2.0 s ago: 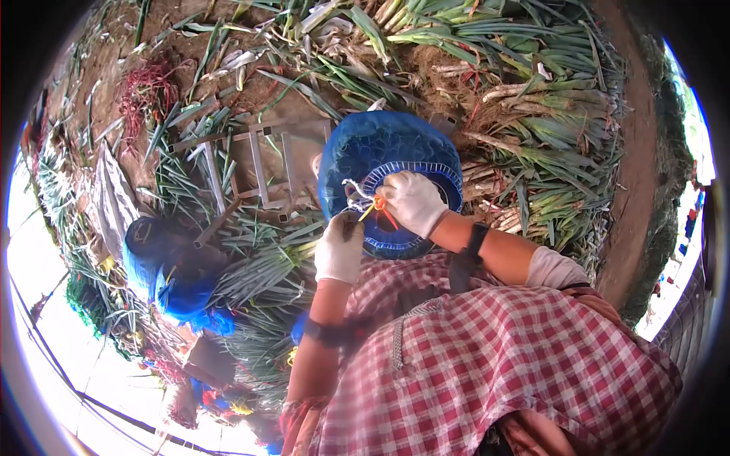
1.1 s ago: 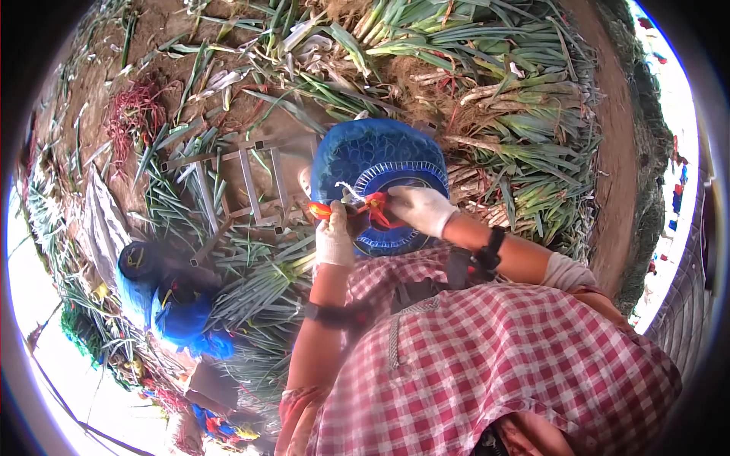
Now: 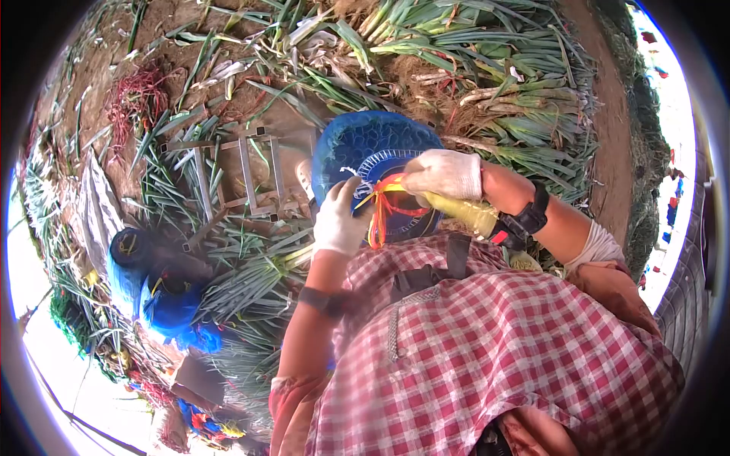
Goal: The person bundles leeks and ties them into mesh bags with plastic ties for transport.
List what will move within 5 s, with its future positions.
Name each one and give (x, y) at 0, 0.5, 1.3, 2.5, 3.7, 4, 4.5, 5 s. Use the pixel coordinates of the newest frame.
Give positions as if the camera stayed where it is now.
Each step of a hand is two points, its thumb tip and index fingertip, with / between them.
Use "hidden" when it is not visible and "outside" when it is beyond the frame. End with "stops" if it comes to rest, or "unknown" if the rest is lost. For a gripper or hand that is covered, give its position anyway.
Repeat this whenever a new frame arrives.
blue mesh bag with red and yellow drawstrings: (376, 163) (377, 161) (377, 161) (388, 158) (389, 161) (411, 205) (380, 168) (392, 177)
left hand: (369, 204)/(357, 184) (354, 177)/(355, 177) (302, 190)/(312, 186) (339, 170)/(346, 174) (368, 215)/(343, 194) (386, 207)/(358, 195) (333, 219)/(325, 217) (157, 324)/(154, 321)
right hand: (404, 187)/(412, 196) (381, 175)/(375, 157) (397, 150)/(390, 156) (398, 178)/(396, 195) (388, 201)/(394, 202) (318, 134)/(302, 128) (399, 173)/(397, 161) (367, 154)/(367, 151)

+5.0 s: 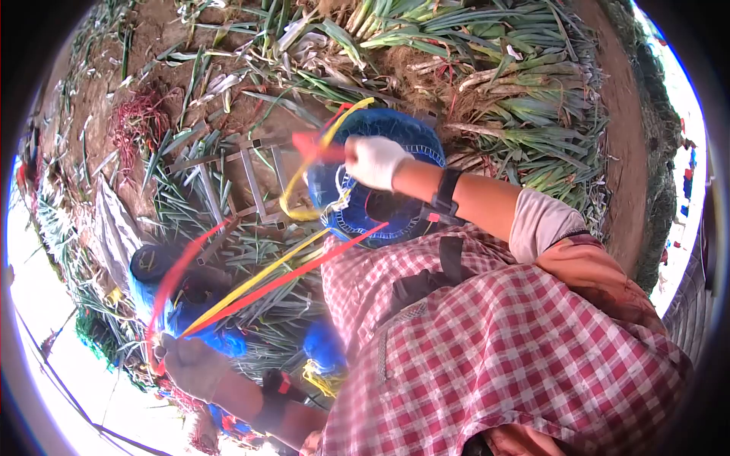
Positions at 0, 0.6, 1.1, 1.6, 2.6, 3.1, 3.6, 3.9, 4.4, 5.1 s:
blue mesh bag with red and yellow drawstrings: (376, 182) (372, 156) (375, 151) (371, 141) (376, 129) (374, 109) (384, 101) (367, 101) (359, 108) (359, 108)
left hand: (169, 340)/(166, 338) (372, 196)/(338, 153) (297, 214)/(277, 196) (345, 180)/(329, 144) (298, 185)/(299, 177) (305, 212)/(308, 206) (311, 194)/(320, 195) (315, 224)/(319, 213) (329, 244)/(326, 231) (312, 218)/(313, 212)
right hand: (353, 159)/(355, 156) (392, 180)/(379, 137) (459, 142)/(458, 110) (423, 136)/(423, 126) (455, 184)/(446, 170) (443, 215)/(440, 213) (441, 211)/(431, 203) (447, 217)/(440, 212) (439, 221)/(430, 212) (429, 189)/(416, 184)

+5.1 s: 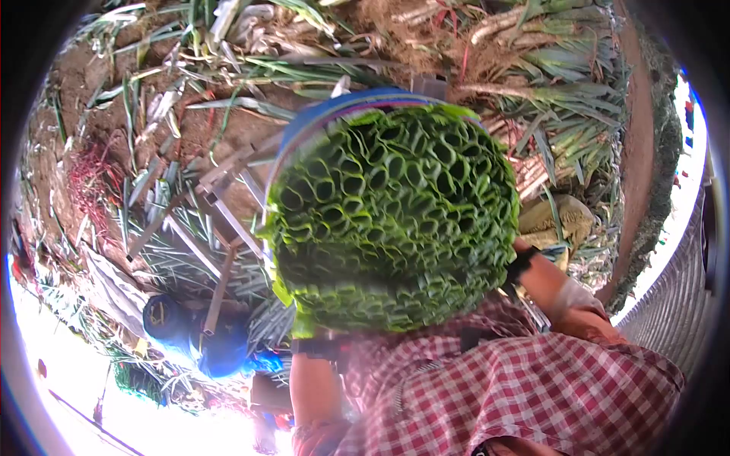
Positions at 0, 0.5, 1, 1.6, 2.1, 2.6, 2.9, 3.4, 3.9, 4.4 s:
blue mesh bag with red and yellow drawstrings: (342, 105) (347, 117) (346, 128) (350, 129) (347, 108) (347, 105) (350, 106) (338, 103) (333, 100) (332, 105)
left hand: (318, 284)/(316, 268) (287, 262)/(269, 220) (283, 211)/(277, 207) (301, 164)/(301, 165) (349, 136)/(352, 132) (342, 130)/(337, 123) (334, 128)/(329, 121) (337, 118)/(332, 114) (340, 114)/(336, 113) (334, 118)/(331, 112)
right hand: (470, 219)/(450, 211) (465, 132)/(450, 110) (427, 144)/(425, 133) (410, 128)/(406, 124) (378, 129)/(367, 120) (374, 117)/(374, 116) (351, 135)/(354, 141) (337, 123)/(334, 126) (334, 117)/(332, 116) (331, 113)/(328, 113)

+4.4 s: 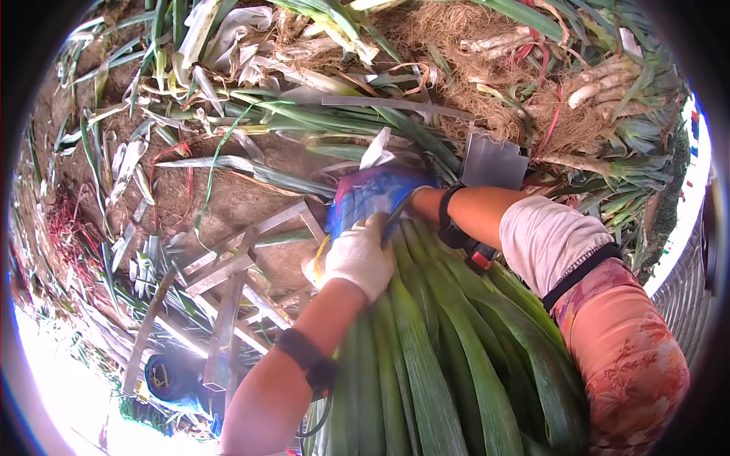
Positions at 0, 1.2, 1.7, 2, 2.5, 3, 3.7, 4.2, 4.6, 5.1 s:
blue mesh bag with red and yellow drawstrings: (374, 196) (381, 201) (377, 200) (375, 199) (392, 210) (407, 237) (426, 266) (421, 258) (420, 252) (395, 255)
left hand: (386, 241)/(376, 219) (368, 249)/(367, 227) (369, 250)/(366, 225) (369, 247)/(366, 219) (366, 257)/(370, 232) (369, 316)/(378, 290) (307, 377)/(304, 360) (321, 393)/(319, 386) (323, 430)/(333, 415) (327, 425)/(331, 405)
right hand: (369, 202)/(362, 195) (376, 213)/(366, 201) (374, 197)/(368, 189) (369, 195)/(364, 190) (450, 265)/(447, 254) (476, 245)/(471, 228) (532, 285)/(540, 270) (521, 287)/(520, 279) (515, 322)/(513, 314) (537, 331)/(534, 322)

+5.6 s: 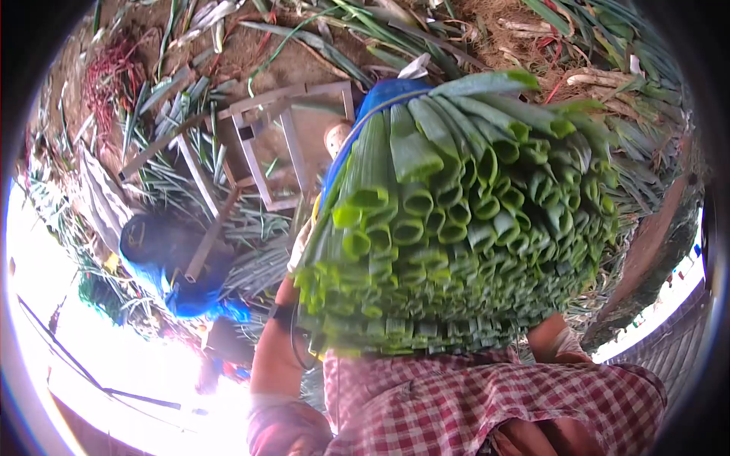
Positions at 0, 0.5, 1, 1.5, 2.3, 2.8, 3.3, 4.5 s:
blue mesh bag with red and yellow drawstrings: (382, 100) (401, 112) (431, 133) (426, 127) (389, 142) (362, 172) (331, 187) (337, 179)
bundle of trimmed leeks: (451, 217) (467, 130) (428, 214) (455, 226) (475, 229) (460, 221) (469, 213) (478, 206)
left hand: (318, 228)/(321, 213) (346, 181)/(360, 158) (358, 336)/(363, 317) (362, 308)/(366, 301) (351, 280)/(352, 266) (306, 308)/(306, 304) (285, 305)/(269, 263) (318, 284)/(313, 259)
right hand: (514, 262)/(510, 258) (564, 214)/(550, 204) (516, 304)/(508, 286) (589, 162)/(577, 143) (486, 153)/(484, 143) (520, 178)/(523, 169) (516, 161)/(513, 148) (500, 148)/(491, 130)

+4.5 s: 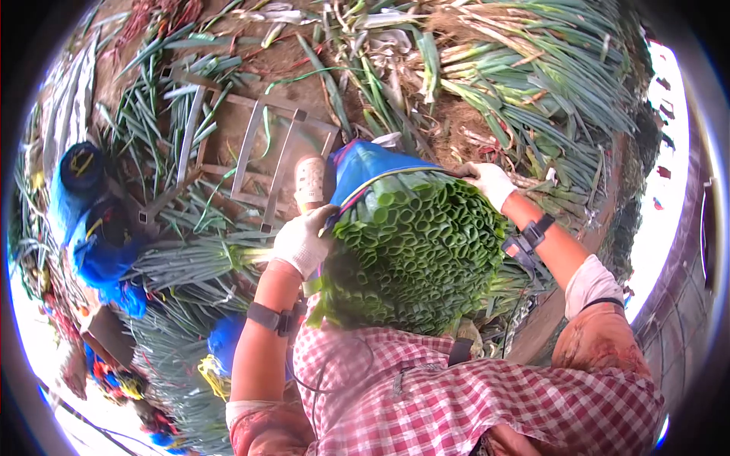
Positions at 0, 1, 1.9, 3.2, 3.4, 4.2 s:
blue mesh bag with red and yellow drawstrings: (374, 166) (401, 183) (367, 195) (361, 204) (339, 213) (346, 212)
bundle of trimmed leeks: (411, 245) (427, 259) (421, 253) (430, 250) (414, 255) (421, 258)
left hand: (330, 232)/(337, 210) (259, 269)/(256, 267) (303, 269)/(320, 264) (311, 259)/(339, 256) (315, 286)/(322, 278) (390, 379)/(394, 367)
right hand: (462, 182)/(457, 175) (499, 209)/(499, 199) (497, 183)/(500, 173) (394, 265)/(381, 211) (391, 258)/(377, 208) (394, 248)/(378, 205)

